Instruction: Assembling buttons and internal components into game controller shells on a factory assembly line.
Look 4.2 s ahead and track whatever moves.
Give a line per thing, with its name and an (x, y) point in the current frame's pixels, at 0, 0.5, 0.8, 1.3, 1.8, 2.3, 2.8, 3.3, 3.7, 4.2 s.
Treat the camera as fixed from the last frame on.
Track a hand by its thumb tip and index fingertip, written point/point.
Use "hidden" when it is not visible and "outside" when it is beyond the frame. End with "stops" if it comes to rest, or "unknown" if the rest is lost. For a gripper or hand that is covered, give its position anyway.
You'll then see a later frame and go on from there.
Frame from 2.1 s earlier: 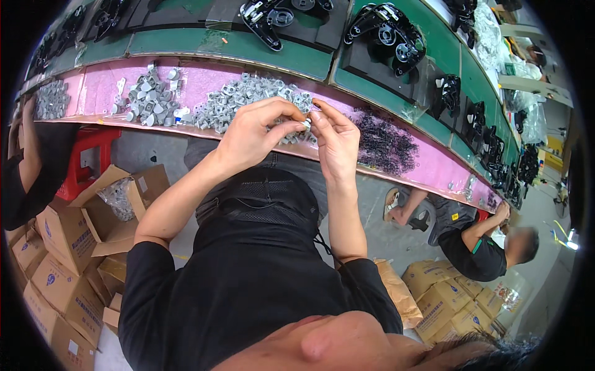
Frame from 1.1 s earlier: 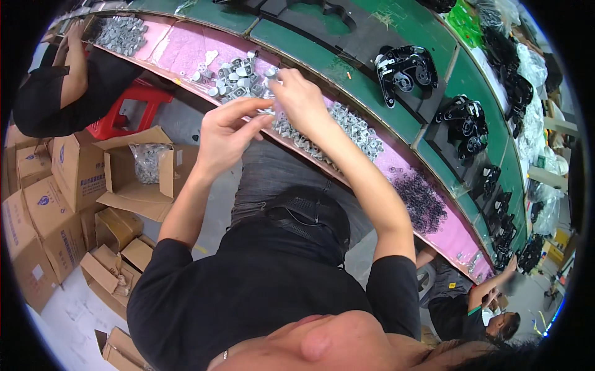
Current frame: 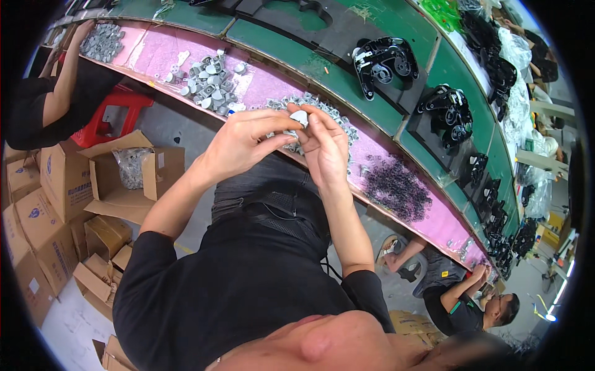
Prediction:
black controller shell: hidden hidden hidden hidden outside (432, 21) (342, 107) (334, 131) (325, 138) (322, 138)
grey trigger button: (299, 118) (302, 123) (303, 130) (297, 98) (269, 104) (282, 105) (320, 95) (316, 105) (310, 119) (308, 121)
small grey plastic bracket: (292, 134) (298, 134) (312, 137) (310, 101) (317, 100) (323, 98) (330, 97) (329, 111) (317, 122) (315, 122)
left hand: (291, 140)/(295, 127) (287, 139)/(291, 131) (296, 136)/(301, 113) (294, 113)/(302, 88) (269, 119)/(270, 95) (277, 119)/(278, 95) (315, 108)/(317, 85) (310, 114)/(321, 91) (299, 126)/(303, 116) (296, 126)/(297, 117)
right hand: (314, 116)/(301, 104) (312, 127)/(305, 113) (315, 132)/(309, 115) (361, 39)/(356, 40) outside/(418, 4) (459, 34)/(452, 33) (365, 110)/(367, 92) (357, 135)/(360, 115) (349, 135)/(347, 119) (350, 131)/(340, 121)

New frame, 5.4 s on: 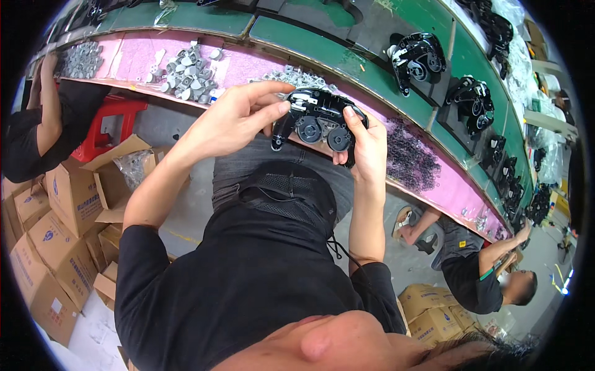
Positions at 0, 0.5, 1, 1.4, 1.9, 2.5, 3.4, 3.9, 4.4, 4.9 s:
black controller shell: (318, 116) (295, 8) (359, 15) stops
small black spring: hidden hidden hidden hidden (352, 110) (359, 110) (384, 130) (383, 130) (381, 122) (335, 110)
left hand: (285, 104)/(293, 91) outside (302, 77)/(307, 67) (345, 115)/(347, 107) (345, 115)/(347, 103) (335, 90)/(326, 94) (333, 138)/(333, 136) (336, 137)/(337, 135) (339, 134)/(341, 131) (325, 122)/(329, 111)
right hand: (349, 106)/(334, 106) (391, 133)/(392, 130) (370, 126)/(370, 122) (367, 119)/(368, 113) (359, 119)/(359, 109) (361, 119)/(363, 110) (385, 131)/(388, 118) (390, 131)/(393, 116) (384, 125)/(384, 112) (342, 110)/(341, 97)

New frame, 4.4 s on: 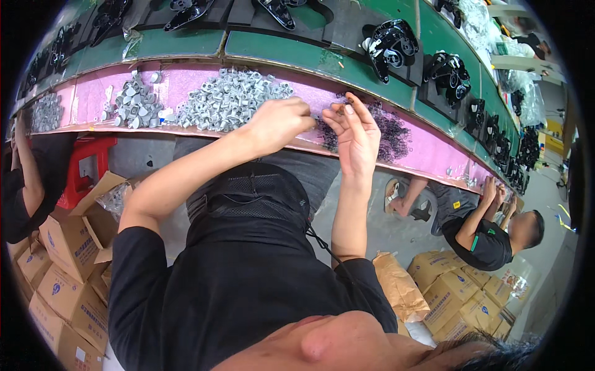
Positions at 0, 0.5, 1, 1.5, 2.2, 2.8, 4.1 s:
grey trigger button: (157, 77) (157, 77) (157, 77) (176, 83) (213, 96) (219, 100) (214, 104)
small grey plastic bracket: hidden (287, 114) (220, 114) (141, 130) (206, 121) (222, 116) (219, 117)
small black spring: (344, 106) (291, 104) hidden hidden hidden hidden hidden
left hand: (302, 128)/(303, 124) (281, 121)/(282, 108) (221, 121)/(222, 102) (145, 137)/(138, 122) (206, 128)/(209, 110) (213, 128)/(216, 113) (205, 124)/(204, 116)
right hand: (348, 108)/(346, 94) (297, 103)/(294, 89) (236, 94)/(227, 84) (164, 79)/(168, 71) (219, 101)/(212, 82) (230, 98)/(221, 85) (231, 105)/(222, 93)

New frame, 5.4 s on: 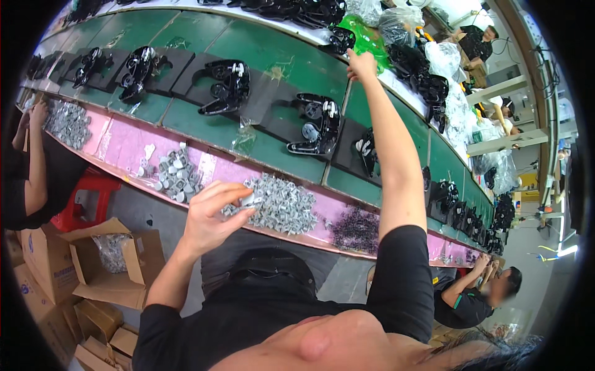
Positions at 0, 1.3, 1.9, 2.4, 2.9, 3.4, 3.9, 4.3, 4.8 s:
black controller shell: (339, 41) (315, 197) (306, 223) (298, 219) (295, 218) (292, 212) (168, 99) (181, 101) (200, 103)
grey trigger button: (249, 199) (292, 182) (282, 205) (280, 199) (277, 203) (271, 196) hidden hidden hidden
small grey plastic bracket: (258, 199) (302, 182) (292, 204) (286, 204) (283, 205) (280, 196) hidden hidden hidden
left hand: (250, 211)/(249, 191) (291, 193)/(291, 175) (279, 212)/(290, 193) (270, 211)/(270, 204) (268, 213)/(267, 207) (264, 204)/(268, 189) (182, 100)/(175, 93) (205, 153)/(206, 141) (301, 216)/(301, 214)
right hand: (346, 49)/(349, 65) (327, 192)/(328, 172) (320, 210)/(318, 192) (314, 204)/(307, 194) (309, 204)/(301, 197) (310, 200)/(301, 200) (351, 200)/(350, 190) (320, 214)/(321, 210) (326, 205)/(330, 192)

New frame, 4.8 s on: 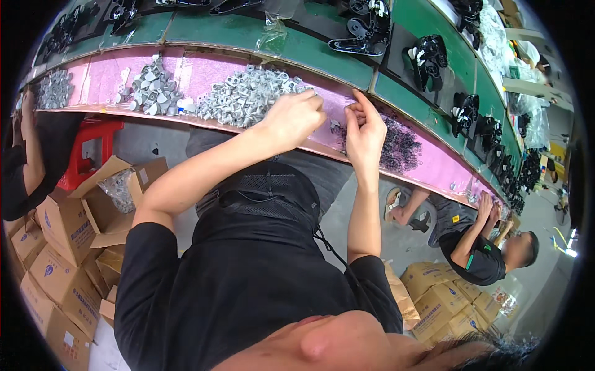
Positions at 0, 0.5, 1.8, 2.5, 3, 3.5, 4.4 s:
black controller shell: (160, 1) outside stops
grey trigger button: hidden hidden hidden (218, 79) (227, 86) (229, 91) (225, 101)
small grey plastic bracket: hidden (318, 118) (156, 97) (211, 112) (223, 104) (221, 105) (233, 103)
small black spring: (349, 106) (329, 115) hidden hidden hidden hidden hidden
left hand: (315, 123)/(315, 120) (314, 121)/(314, 111) (156, 106)/(156, 86) (205, 118)/(211, 103) (218, 110)/(225, 93) (214, 111)/(213, 100) (216, 109)/(217, 84)
right hand: (348, 111)/(353, 95) (341, 114)/(342, 96) (189, 95)/(183, 85) (220, 76)/(215, 73) (241, 82)/(232, 79) (239, 88)/(231, 81) (239, 96)/(230, 89)

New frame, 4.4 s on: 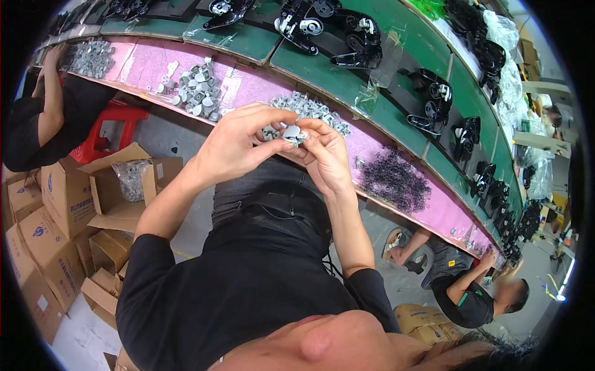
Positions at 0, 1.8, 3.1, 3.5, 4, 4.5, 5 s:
black controller shell: hidden outside (324, 116) (317, 128) (314, 127) (318, 133) (317, 132)
grey trigger button: (293, 134) (241, 116) (308, 95) (299, 109) stops
small grey plastic bracket: (301, 139) hidden (316, 96) (312, 112) (306, 111) stops
left hand: (285, 142)/(292, 117) (239, 128)/(240, 106) (298, 104)/(297, 88) (287, 115)/(310, 91) (289, 115)/(290, 99) (289, 119)/(288, 110) (285, 116)/(287, 111)
right hand: (306, 133)/(296, 122) outside (340, 117)/(347, 101) (344, 124)/(342, 108) (340, 121)/(338, 108) (344, 122)/(344, 109) (340, 120)/(336, 109)

